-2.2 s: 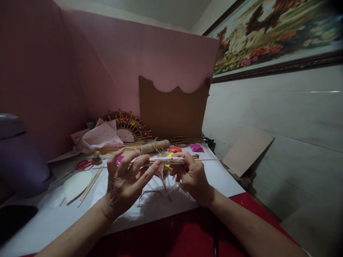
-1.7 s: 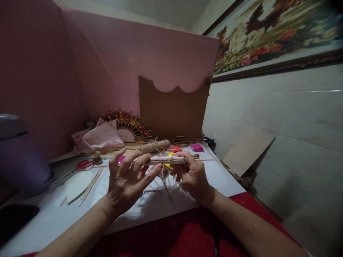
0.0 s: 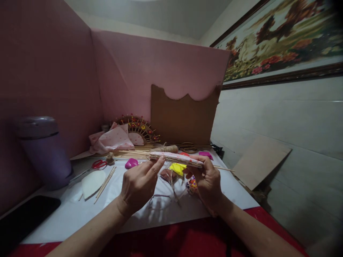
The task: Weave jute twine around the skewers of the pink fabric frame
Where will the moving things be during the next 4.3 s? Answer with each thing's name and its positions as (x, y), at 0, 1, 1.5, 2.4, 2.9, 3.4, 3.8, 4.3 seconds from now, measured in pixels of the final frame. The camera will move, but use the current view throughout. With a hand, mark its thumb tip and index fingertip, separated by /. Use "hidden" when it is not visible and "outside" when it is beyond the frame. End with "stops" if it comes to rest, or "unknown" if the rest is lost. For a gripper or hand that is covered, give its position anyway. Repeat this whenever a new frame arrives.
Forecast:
pink fabric semicircle frame with skewers: (175, 158) (158, 150) (166, 156) (169, 155) (153, 144) (151, 156) (152, 156) (152, 159)
left hand: (154, 170)/(167, 155) (145, 156)/(145, 151) (152, 161)/(153, 155) (159, 165)/(162, 163) (140, 152)/(143, 148) (143, 163)/(145, 157) (144, 165)/(144, 158) (141, 166)/(144, 161)
right hand: (189, 163)/(190, 159) (183, 170)/(179, 169) (186, 161)/(185, 163) (188, 158)/(188, 159) (191, 156)/(189, 157) (195, 153)/(193, 157) stops

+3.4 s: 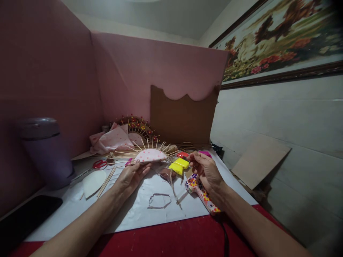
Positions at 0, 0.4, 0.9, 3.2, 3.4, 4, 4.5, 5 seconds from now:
left hand: (143, 163)/(145, 156) (144, 164)/(144, 158) (141, 166)/(143, 161) (165, 176)/(161, 187) (163, 178)/(159, 183) (163, 177)/(160, 188) (164, 178)/(160, 186) (164, 183)/(164, 186)
right hand: (194, 152)/(192, 156) (194, 152)/(192, 157) (195, 151)/(192, 157) (204, 179)/(195, 174) (212, 152)/(204, 148) (204, 160)/(198, 158) (203, 155)/(203, 162) (210, 152)/(205, 161)

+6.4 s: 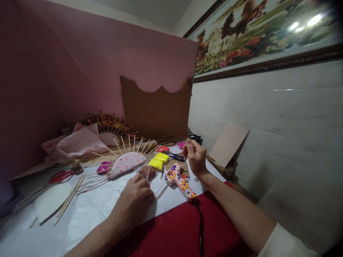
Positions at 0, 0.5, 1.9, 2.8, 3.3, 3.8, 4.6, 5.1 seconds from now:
pink fabric semicircle frame with skewers: (128, 163) (128, 163) (128, 163) (128, 163) (128, 163) (128, 162) (129, 151) (161, 148)
left hand: (153, 193)/(154, 202) (157, 193)/(155, 200) (143, 178)/(142, 184) (97, 162)/(100, 159) (113, 167)/(106, 156) (111, 164)/(108, 160) (113, 161)/(105, 146) (131, 158)/(126, 133)
right hand: (188, 140)/(185, 151) (183, 142)/(183, 153) (191, 185)/(190, 178) (163, 137)/(159, 144) (173, 151)/(170, 156) (173, 151)/(171, 156) (163, 153)/(165, 161) (162, 146)/(159, 150)

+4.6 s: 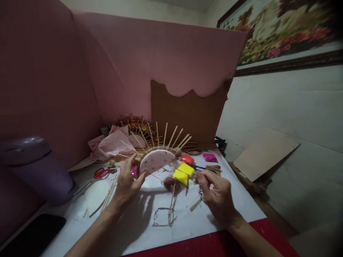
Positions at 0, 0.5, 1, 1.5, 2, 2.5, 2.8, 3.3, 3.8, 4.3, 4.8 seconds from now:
pink fabric semicircle frame with skewers: (157, 160) (193, 167) (191, 166) (189, 168) (190, 172) (196, 175) (194, 174) (194, 169) (193, 167) (190, 165) (185, 166)
left hand: (144, 170)/(137, 154) (165, 180)/(164, 157) (166, 196)/(170, 183) (168, 201)/(174, 185) (169, 210)/(179, 192) unknown
right hand: (196, 176)/(196, 183) (199, 173)/(194, 175) (198, 172)/(196, 172) (197, 172)/(194, 174) (199, 174)/(192, 174) (203, 175)/(193, 178) (202, 176)/(194, 177) (202, 173)/(197, 171) (197, 175)/(195, 173) (195, 171)/(191, 173) (190, 173)/(185, 174)

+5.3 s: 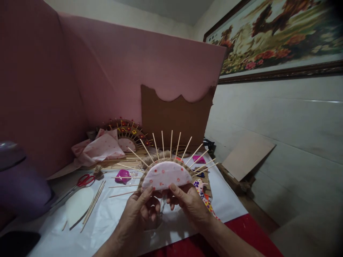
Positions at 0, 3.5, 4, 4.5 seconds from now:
pink fabric semicircle frame with skewers: (167, 176) (153, 169) stops
loose jute twine strand: hidden (162, 208) (162, 201) (162, 197)
right hand: (170, 185)/(163, 189) (166, 188)/(165, 194) (180, 172)/(178, 178) (184, 169)/(181, 175)

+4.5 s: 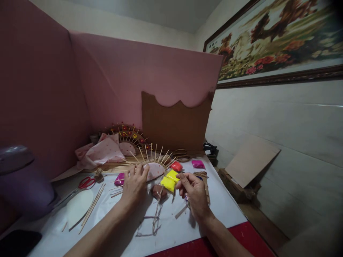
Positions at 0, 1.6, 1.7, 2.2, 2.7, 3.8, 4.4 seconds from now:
pink fabric semicircle frame with skewers: (151, 171) (123, 160) (122, 159) (122, 160) (121, 160) (122, 161) (118, 169)
jute twine spool: hidden (150, 165) (150, 165) (150, 165) (150, 165) (149, 165) (164, 136)
loose jute twine strand: (159, 201) (166, 192) (166, 183) (152, 188) hidden (145, 227) (142, 226)
left hand: (143, 181)/(148, 166) (121, 171)/(112, 159) (121, 171)/(112, 159) (121, 171)/(110, 159) (119, 171)/(110, 160) (121, 173)/(112, 161) (116, 177)/(110, 168)
right hand: (180, 174)/(178, 180) (166, 192)/(162, 194) (171, 182)/(169, 182) (164, 190)/(161, 188) unknown

